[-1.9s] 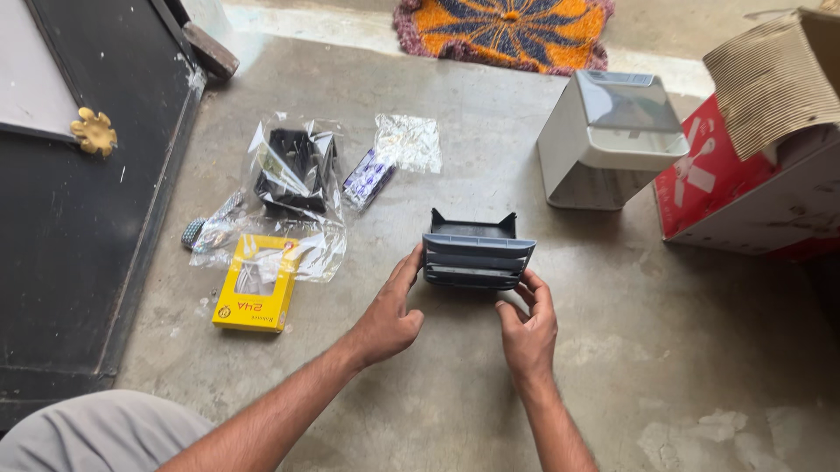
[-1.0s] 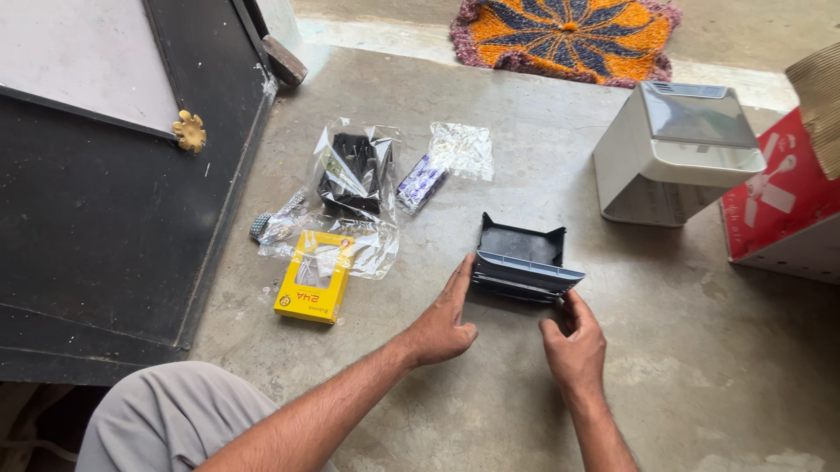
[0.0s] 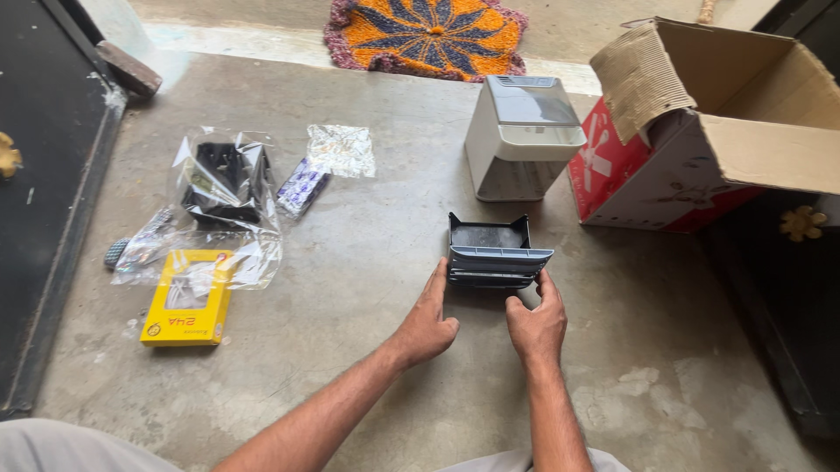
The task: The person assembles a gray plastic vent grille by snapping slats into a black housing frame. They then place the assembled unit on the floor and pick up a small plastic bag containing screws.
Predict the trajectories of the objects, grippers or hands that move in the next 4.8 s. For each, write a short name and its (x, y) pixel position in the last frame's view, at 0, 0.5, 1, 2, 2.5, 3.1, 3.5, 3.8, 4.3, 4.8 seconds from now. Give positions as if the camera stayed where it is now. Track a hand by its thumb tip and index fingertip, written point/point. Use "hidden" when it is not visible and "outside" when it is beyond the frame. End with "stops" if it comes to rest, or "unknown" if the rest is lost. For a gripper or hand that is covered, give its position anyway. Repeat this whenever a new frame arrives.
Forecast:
black plastic housing with gray vent grille: (495, 256) (513, 258) stops
white and gray mini air cooler body: (521, 138) (521, 138) (521, 138) (521, 138) (517, 132) (467, 116) (381, 205) (376, 287) (374, 281) (362, 270)
left hand: (448, 324)/(437, 258) (464, 326)/(458, 260) (448, 333)/(435, 262) (354, 383)/(379, 327) (378, 347)/(392, 289) (370, 274)/(342, 216) (300, 225)/(289, 193) (336, 273)/(298, 234) (302, 273)/(284, 244) (250, 273)/(233, 246)
right hand: (515, 300)/(541, 267) (530, 303)/(551, 270) (526, 304)/(571, 263) (463, 291)/(490, 259) (497, 137)/(557, 158) (487, 134)/(486, 130) (426, 244)/(431, 217) (364, 329)/(396, 298) (448, 337)/(427, 334) (390, 355)/(390, 338)

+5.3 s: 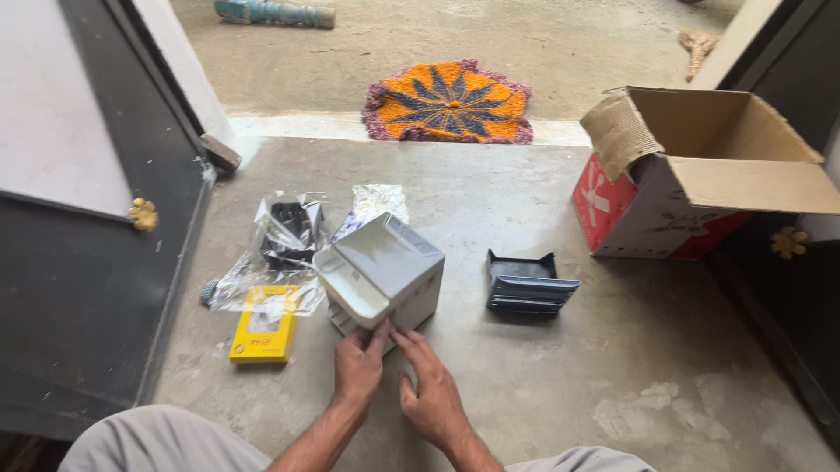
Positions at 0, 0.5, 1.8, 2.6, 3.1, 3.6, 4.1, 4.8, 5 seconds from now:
white and gray mini air cooler body: (382, 278) (404, 311) (405, 311) (436, 226) (458, 211) stops
small clear bag with purple contents: (346, 227) (346, 227) (346, 227) (346, 227) (346, 227) (346, 227) (369, 217) (399, 324) (408, 354)
left hand: (384, 322)/(392, 318) (365, 293)/(383, 303) (366, 289)/(387, 298) (404, 242)/(415, 218) (429, 244)/(440, 227) (415, 247)/(426, 228) (374, 249)/(371, 230) (396, 335)/(396, 325) (406, 374)/(411, 348)
right hand: (405, 378)/(397, 333) (414, 353)/(448, 313) (418, 339)/(465, 290) (441, 261)/(482, 225) (456, 247)/(496, 220) (448, 252)/(499, 227) (434, 272)/(479, 239) (418, 345)/(436, 309) (406, 382)/(416, 337)

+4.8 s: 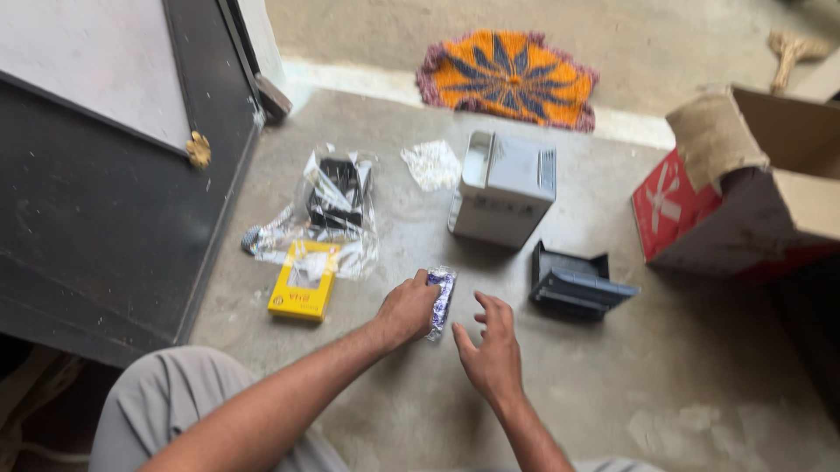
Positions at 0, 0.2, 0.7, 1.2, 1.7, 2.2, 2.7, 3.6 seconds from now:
small clear bag with purple contents: (438, 302) (448, 333) (450, 338) (463, 276) (457, 270) (439, 276) (426, 292) (436, 364)
left hand: (429, 310)/(430, 300) (437, 350)/(444, 326) (437, 350)/(446, 330) (458, 283)/(459, 277) (455, 274)/(454, 275) (435, 290)/(438, 279) (427, 314)/(432, 275) (430, 390)/(444, 329)
right hand: (456, 326)/(479, 292) (440, 360)/(455, 317) (449, 363)/(457, 328) (460, 300)/(469, 274) (459, 296)/(466, 282) (449, 296)/(452, 289) (439, 327)/(447, 323) (443, 402)/(450, 381)

